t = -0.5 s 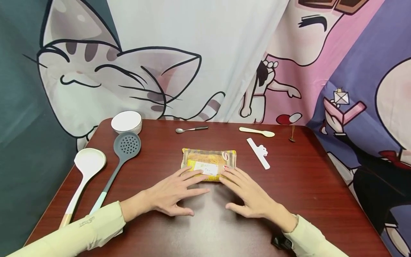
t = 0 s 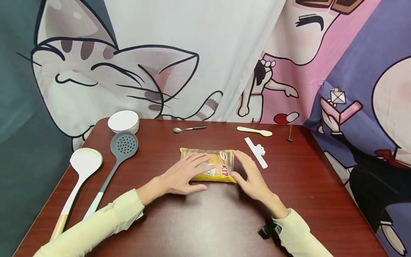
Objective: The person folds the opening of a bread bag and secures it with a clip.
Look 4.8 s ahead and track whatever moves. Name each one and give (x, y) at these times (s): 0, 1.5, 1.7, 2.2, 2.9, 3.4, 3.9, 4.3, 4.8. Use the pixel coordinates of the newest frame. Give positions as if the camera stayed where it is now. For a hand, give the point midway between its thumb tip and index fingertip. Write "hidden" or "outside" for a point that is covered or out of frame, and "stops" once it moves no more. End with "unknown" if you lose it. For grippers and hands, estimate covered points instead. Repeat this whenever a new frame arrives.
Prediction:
left hand: (210, 179) (231, 150) (230, 150) (230, 150) (229, 151) stops
right hand: (231, 165) (233, 152) (233, 152) (233, 153) (231, 154) (231, 156) (234, 157) (231, 156) (229, 157)

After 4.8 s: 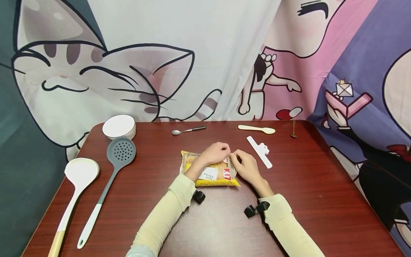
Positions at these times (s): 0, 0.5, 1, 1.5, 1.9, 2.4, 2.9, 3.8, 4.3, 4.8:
left hand: (229, 153) (229, 155) (225, 156) (226, 157) (227, 153) (226, 156) (224, 157) (221, 156) (221, 156) (223, 154)

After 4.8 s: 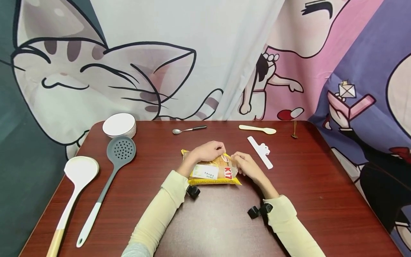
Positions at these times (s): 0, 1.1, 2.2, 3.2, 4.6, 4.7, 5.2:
right hand: (232, 161) (229, 163) (231, 164) (230, 162) (236, 159) (243, 155) (278, 144)

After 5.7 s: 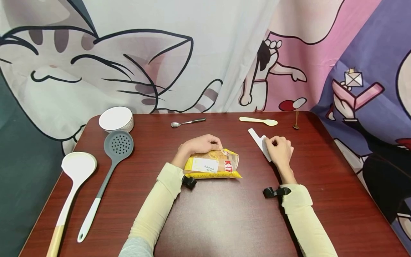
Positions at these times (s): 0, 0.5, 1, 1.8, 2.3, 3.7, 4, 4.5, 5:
white plastic bag clip: (261, 143) (261, 142) (251, 153) (244, 152) (239, 154) (231, 155) (231, 155) (231, 153) (227, 152)
left hand: (220, 150) (220, 150) (220, 150) (220, 151) (219, 152) (220, 148) (220, 148) (222, 145) (208, 142)
right hand: (268, 141) (270, 138) (253, 147) (239, 143) (237, 148) (226, 148) (226, 148) (227, 144) (228, 144)

